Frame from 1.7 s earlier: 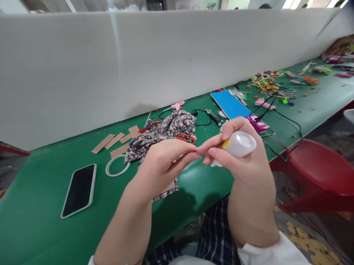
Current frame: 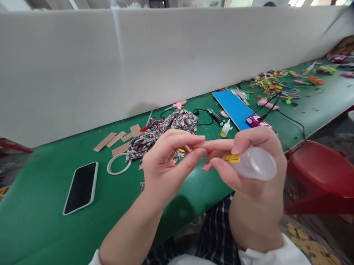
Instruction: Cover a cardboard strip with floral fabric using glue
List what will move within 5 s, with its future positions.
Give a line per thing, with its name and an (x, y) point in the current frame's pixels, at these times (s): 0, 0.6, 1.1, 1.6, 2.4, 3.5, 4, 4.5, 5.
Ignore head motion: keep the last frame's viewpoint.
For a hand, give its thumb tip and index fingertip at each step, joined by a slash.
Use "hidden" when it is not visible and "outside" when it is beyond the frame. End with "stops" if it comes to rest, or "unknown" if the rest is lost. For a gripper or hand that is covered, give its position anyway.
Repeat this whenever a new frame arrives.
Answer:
white glue bottle with yellow label: (249, 163) (248, 163) (247, 159) (242, 159) (178, 154) (152, 174) (152, 175) (151, 177) (150, 179)
left hand: (204, 150)/(206, 142) (201, 153)/(200, 158) (202, 151)/(206, 150) (203, 154)/(207, 156) (155, 208)/(161, 203) (163, 225)/(168, 219) stops
right hand: (213, 158)/(236, 155) (212, 161)/(233, 155) (213, 159)/(235, 152) (208, 161)/(230, 154) (174, 139)/(179, 141) (148, 167)/(154, 171) (147, 170)/(154, 172) (147, 173)/(153, 174) (145, 175)/(153, 176)

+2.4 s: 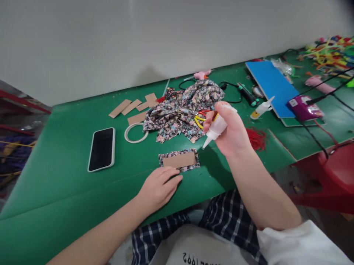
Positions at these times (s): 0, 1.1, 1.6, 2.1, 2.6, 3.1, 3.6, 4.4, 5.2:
white glue bottle with yellow label: (218, 126) (173, 146) (173, 148) (172, 150) (171, 152) (171, 155) (167, 164) (179, 153) (194, 147)
left hand: (176, 180)/(182, 177) (182, 196)/(187, 192) (182, 196)/(187, 192) (181, 196)/(187, 192) (181, 196)/(187, 193) (181, 196)/(187, 192) (180, 198)/(188, 192) (168, 195)/(171, 192) (157, 181)/(165, 177)
right hand: (220, 104)/(219, 110) (171, 139)/(175, 144) (169, 142)/(175, 145) (168, 144)/(174, 147) (167, 146)/(173, 149) (165, 150)/(173, 151) (157, 169)/(166, 161) (171, 151)/(180, 150) (188, 137)/(195, 144)

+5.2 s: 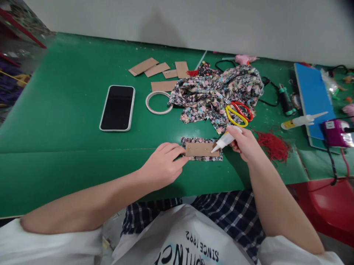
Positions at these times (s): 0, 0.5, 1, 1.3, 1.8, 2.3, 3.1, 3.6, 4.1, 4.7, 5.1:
white glue bottle with yellow label: (227, 138) (225, 137) (227, 134) (223, 132) (234, 123) (241, 142) (252, 156) (250, 158) (242, 162) (243, 164) (232, 158)
left hand: (181, 162)/(188, 159) (208, 173)/(212, 155) (208, 170)/(211, 155) (208, 170)/(211, 155) (204, 184)/(209, 176) (204, 180)/(209, 171) (205, 181)/(208, 170) (204, 181)/(208, 171) (205, 182)/(210, 169) (205, 182)/(211, 170) (208, 188)/(210, 185)
right hand: (226, 126)/(228, 135) (222, 122)/(225, 136) (219, 121)/(229, 134) (211, 120)/(224, 127) (232, 109)/(236, 121) (232, 141)/(238, 139) (256, 161)/(255, 150) (254, 169)/(254, 157) (237, 174)/(233, 153) (238, 176)/(234, 156) (223, 167)/(225, 153)

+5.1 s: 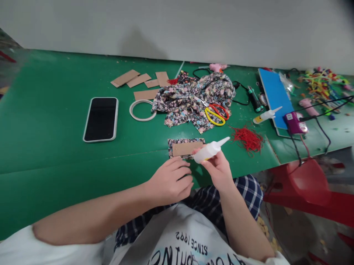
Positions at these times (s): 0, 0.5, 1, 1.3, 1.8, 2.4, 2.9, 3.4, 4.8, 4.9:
white glue bottle with yellow label: (209, 152) (184, 164) (180, 165) (181, 168) (184, 170) (187, 167) (203, 155) (202, 159) (221, 153) (222, 153)
left hand: (191, 181)/(193, 179) (189, 170)/(192, 154) (184, 168)/(186, 161) (189, 173)/(188, 166) (194, 181)/(195, 168) (195, 179)/(197, 173) (173, 178)/(175, 174) (168, 164)/(173, 158) stops
right hand: (202, 161)/(203, 148) (185, 174)/(183, 158) (185, 164)/(185, 158) (187, 163)/(187, 159) (186, 184)/(182, 153) (185, 178)/(182, 155) (205, 161)/(201, 145) (197, 162)/(199, 156) (217, 147)/(220, 150) (216, 147)/(220, 150)

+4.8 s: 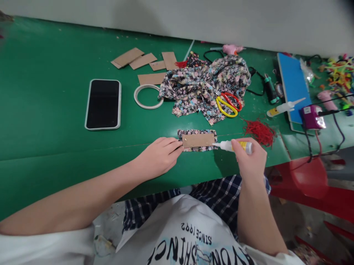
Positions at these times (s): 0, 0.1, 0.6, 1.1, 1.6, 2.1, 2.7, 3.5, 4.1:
white glue bottle with yellow label: (236, 146) (237, 147) (237, 141) (248, 135) (211, 138) (204, 135) (205, 138) (213, 142) (219, 143)
right hand: (232, 140)/(234, 144) (231, 141)/(234, 144) (228, 137)/(234, 138) (259, 128)/(246, 131) (207, 137)/(209, 134) (200, 133)/(202, 133) (201, 135)/(203, 135) (211, 138)/(212, 138) (218, 138)/(218, 139)

